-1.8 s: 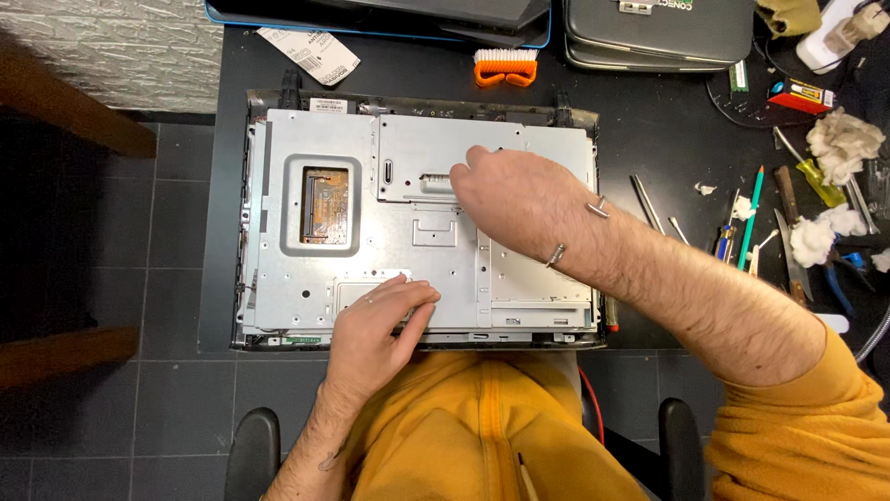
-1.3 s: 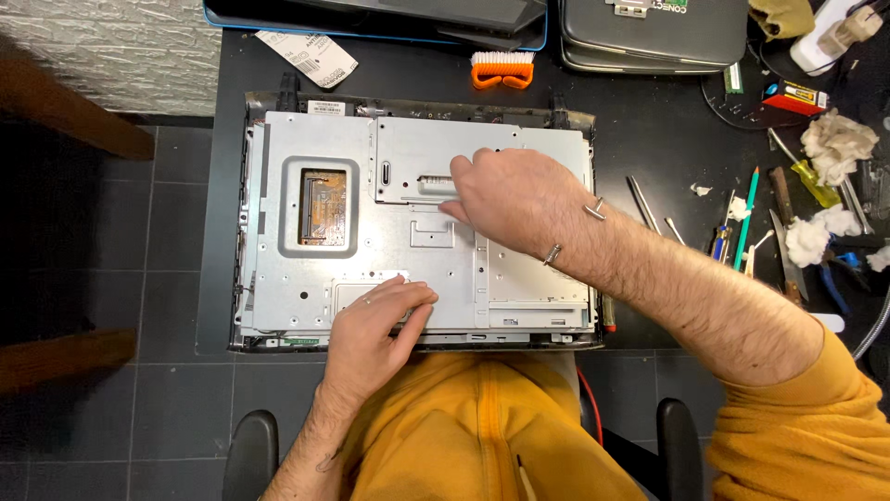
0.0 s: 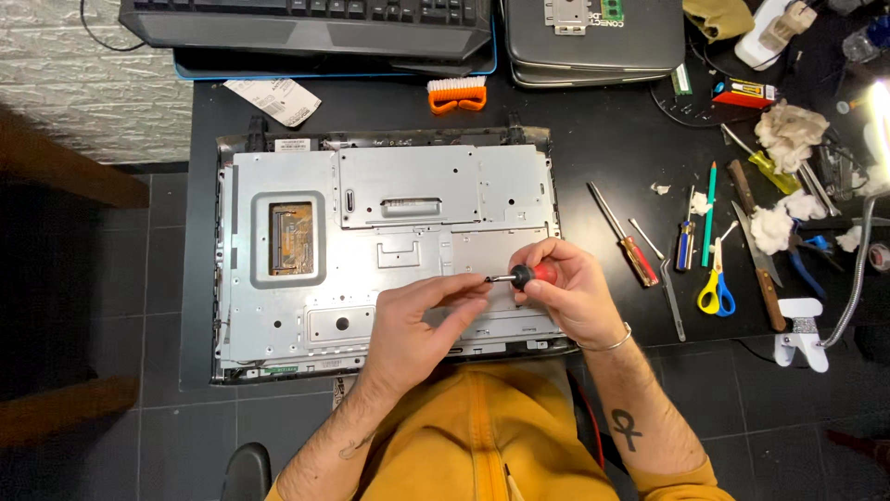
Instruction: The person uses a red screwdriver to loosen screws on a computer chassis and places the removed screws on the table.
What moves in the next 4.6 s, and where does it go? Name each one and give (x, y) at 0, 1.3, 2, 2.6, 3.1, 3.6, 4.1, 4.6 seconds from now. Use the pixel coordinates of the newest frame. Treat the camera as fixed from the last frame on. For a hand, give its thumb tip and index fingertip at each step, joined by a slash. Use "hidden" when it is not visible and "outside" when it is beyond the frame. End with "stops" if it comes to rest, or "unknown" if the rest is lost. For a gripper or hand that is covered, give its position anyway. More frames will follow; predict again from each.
stubby red and black screwdriver: (531, 276) (642, 294) (634, 298) (635, 296) (630, 284) (618, 284) (611, 285) (609, 284)
left hand: (481, 302)/(483, 277) (603, 191)/(600, 195) (674, 82)/(684, 82) (708, 89)/(710, 83) (552, 79)/(568, 82) (404, 197)/(407, 151) (403, 202)/(415, 149) (402, 203)/(425, 145)
right hand: (524, 284)/(532, 266) (633, 283)/(631, 279) (625, 288)/(626, 284) (624, 286)/(628, 283) (620, 279)/(630, 273) (607, 282)/(619, 276) (601, 282)/(617, 277) (598, 281)/(614, 278)

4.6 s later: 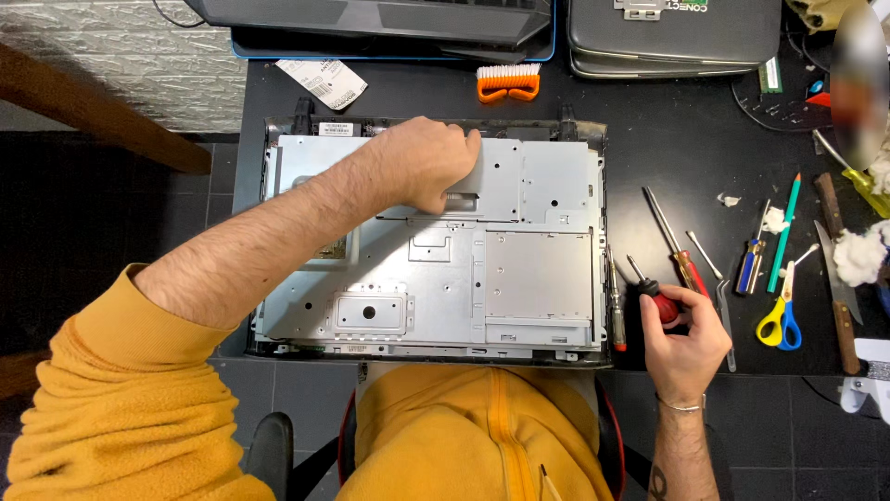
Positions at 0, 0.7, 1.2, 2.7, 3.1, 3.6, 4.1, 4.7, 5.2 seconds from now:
left hand: (442, 196)/(472, 136) (440, 194)/(482, 137) (449, 248)/(462, 216) (467, 230)/(458, 201) (471, 229)/(456, 201) (448, 206)/(451, 167) (443, 191)/(471, 143) (444, 197)/(478, 146) (444, 198)/(474, 152)

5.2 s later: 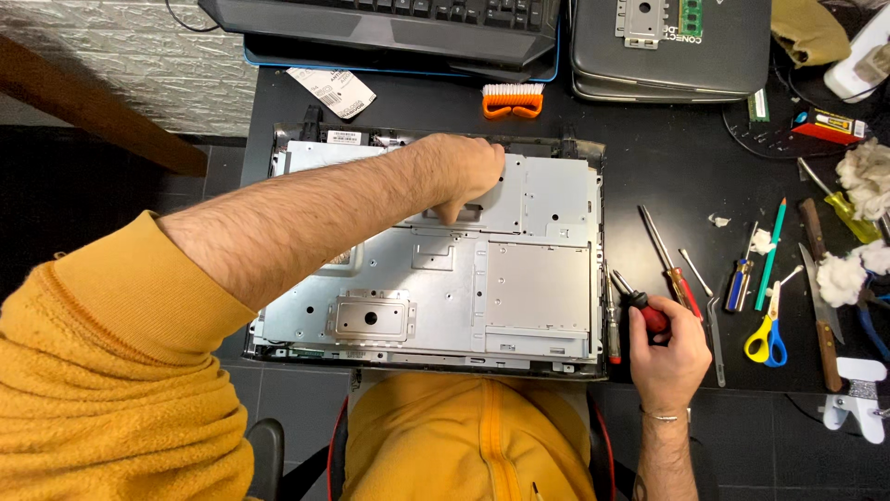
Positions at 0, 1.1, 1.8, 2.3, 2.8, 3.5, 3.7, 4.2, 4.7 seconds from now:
left hand: (447, 209)/(477, 165) (347, 156)/(377, 99) (429, 202)/(434, 134) (429, 200)/(433, 152) (430, 199)/(431, 149) (432, 208)/(434, 172) (432, 206)/(437, 165) (445, 405)/(419, 396) (641, 369)/(575, 388)
right hand: (636, 308)/(651, 305) (635, 310)/(661, 293) (461, 198)/(466, 145) (467, 200)/(494, 159) (471, 200)/(505, 163) (473, 208)/(491, 166) (481, 199)/(502, 154) (655, 279)/(673, 257) (629, 318)/(646, 311)

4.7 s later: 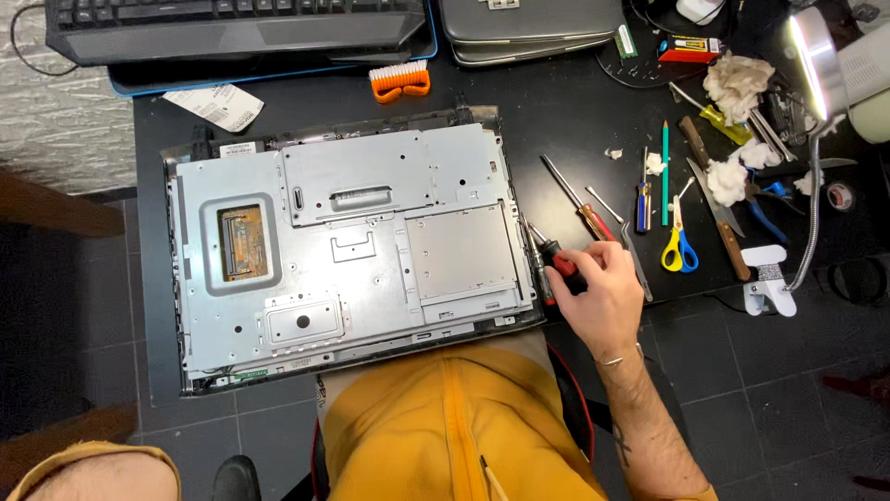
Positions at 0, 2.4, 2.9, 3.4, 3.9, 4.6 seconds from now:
metal computer chassis: (350, 250) (350, 250) (361, 254) (361, 252) (366, 257) (338, 288)
stubby red and black screwdriver: (559, 259) (609, 219) stops
clear tester screwdriver with red cap: (540, 271) (587, 213) (591, 225) stops
long red-handled screwdriver: (580, 205) (612, 196) stops
left hand: (486, 284)/(430, 316) (142, 403)/(120, 400) (214, 329)/(174, 313) (214, 274)/(163, 284) (191, 250)/(172, 286) (155, 227)/(138, 276)
right hand: (553, 266)/(565, 255) (571, 255)/(594, 231) (503, 266)/(526, 234) (516, 233)/(535, 212) (499, 234)/(516, 232) (486, 316)/(508, 296)

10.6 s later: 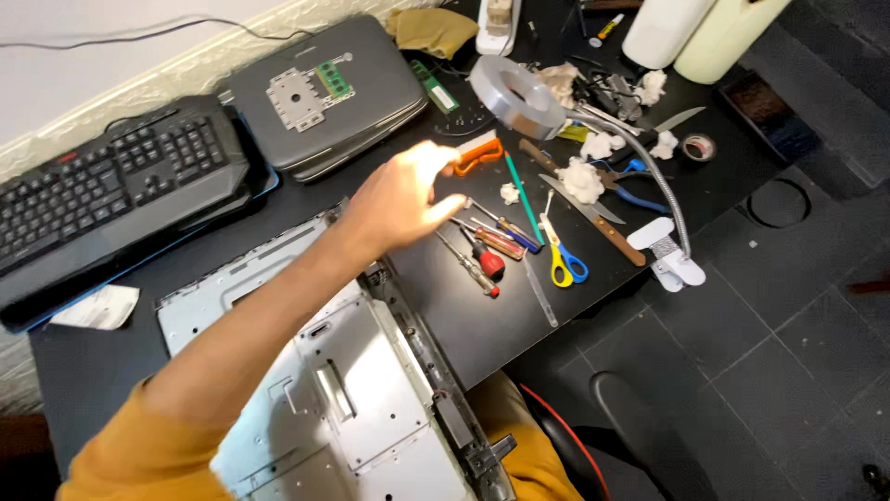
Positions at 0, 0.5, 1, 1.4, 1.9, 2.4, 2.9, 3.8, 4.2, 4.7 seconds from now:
metal computer chassis: hidden hidden (317, 394) (298, 404) (279, 408) (237, 427) (243, 439) (255, 379) (272, 357) (246, 362)

